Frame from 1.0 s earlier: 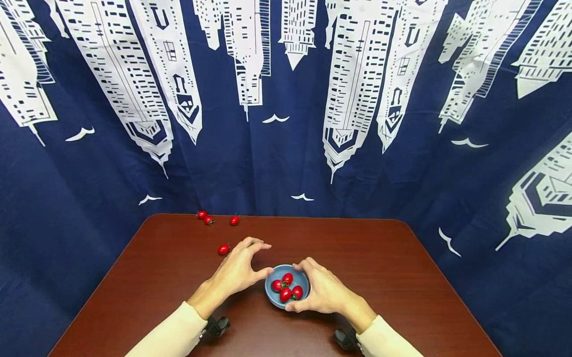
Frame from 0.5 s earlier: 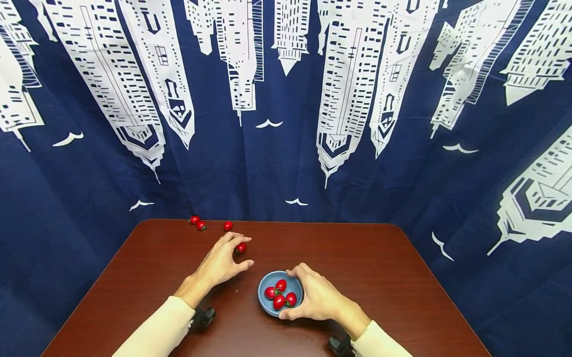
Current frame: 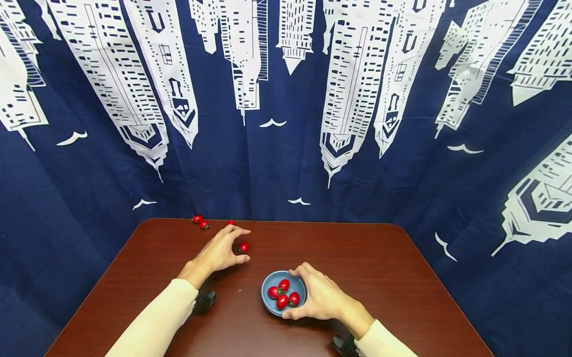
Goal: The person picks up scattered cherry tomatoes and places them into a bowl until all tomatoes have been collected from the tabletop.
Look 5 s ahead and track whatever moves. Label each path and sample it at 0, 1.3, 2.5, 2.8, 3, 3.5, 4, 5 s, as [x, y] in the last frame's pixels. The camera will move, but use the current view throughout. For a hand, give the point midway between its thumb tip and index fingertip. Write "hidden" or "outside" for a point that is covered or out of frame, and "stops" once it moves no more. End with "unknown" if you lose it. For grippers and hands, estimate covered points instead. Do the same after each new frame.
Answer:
red cherry tomato: [244, 248] [242, 248] [247, 252] [252, 254] [256, 257] [265, 265] [275, 273] [292, 286]
left hand: [255, 245] [255, 252] [260, 254] [264, 256] [268, 258] [278, 267] [287, 277] [300, 277]

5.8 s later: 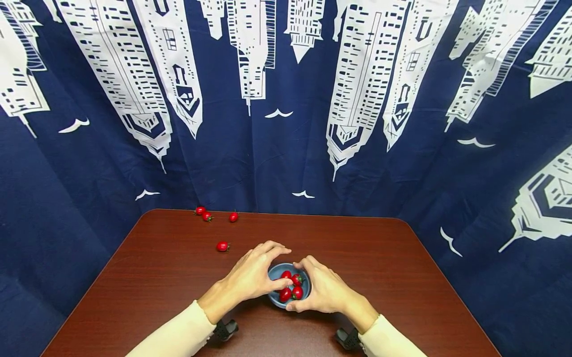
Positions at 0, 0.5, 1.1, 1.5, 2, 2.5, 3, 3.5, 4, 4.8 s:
left hand: [297, 267] [285, 260] [263, 251] [245, 245] [236, 246] [236, 248] [235, 249] [234, 249] [234, 250] [241, 253]

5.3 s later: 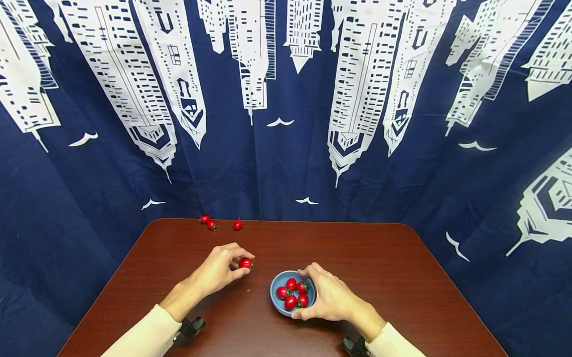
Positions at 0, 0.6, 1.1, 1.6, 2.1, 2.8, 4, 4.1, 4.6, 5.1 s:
red cherry tomato: [245, 263] [262, 272] [275, 284] [279, 289] [279, 300] stops
left hand: [257, 265] [274, 274] [287, 287] [292, 292] [295, 292] [288, 278] [252, 233] [251, 231] [253, 228] [251, 235]

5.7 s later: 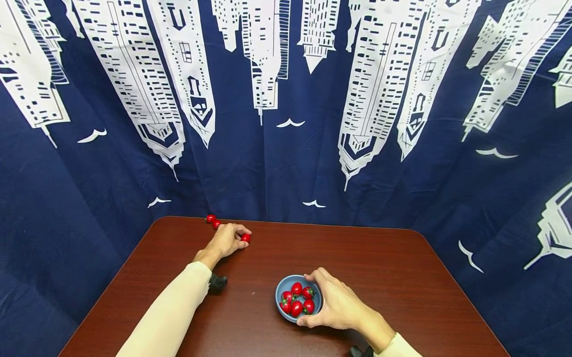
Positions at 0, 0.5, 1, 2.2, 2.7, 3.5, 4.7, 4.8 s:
red cherry tomato: [246, 238] [244, 238] [247, 236] [269, 256] [280, 266] [288, 274] [288, 284] [288, 284]
left hand: [256, 239] [254, 239] [256, 237] [280, 257] [290, 268] [299, 276] [286, 267] [283, 264]

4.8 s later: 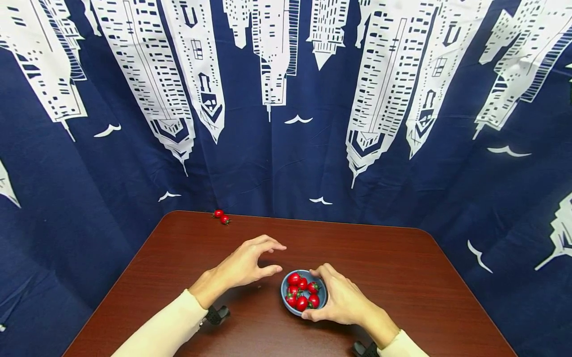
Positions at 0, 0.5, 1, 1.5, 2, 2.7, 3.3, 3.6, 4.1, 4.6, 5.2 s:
red cherry tomato: [224, 220] [224, 220] [224, 220] [224, 220] [224, 224] [224, 230] [228, 236] [235, 238] [249, 242] [264, 249] [277, 258]
left hand: [289, 259] [264, 243] [242, 232] [239, 227] [235, 228] [236, 234] [238, 238] [245, 240] [259, 245] [274, 253] [288, 262]

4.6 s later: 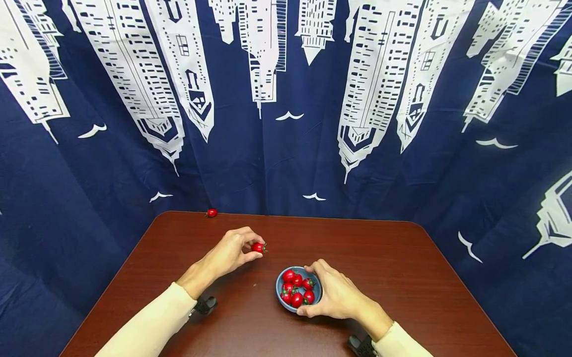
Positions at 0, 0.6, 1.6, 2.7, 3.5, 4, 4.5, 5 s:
red cherry tomato: [257, 248] [271, 256] [292, 274] [299, 287] stops
left hand: [268, 251] [281, 260] [303, 278] [287, 264] [245, 234] [230, 224] [222, 217] [223, 218]

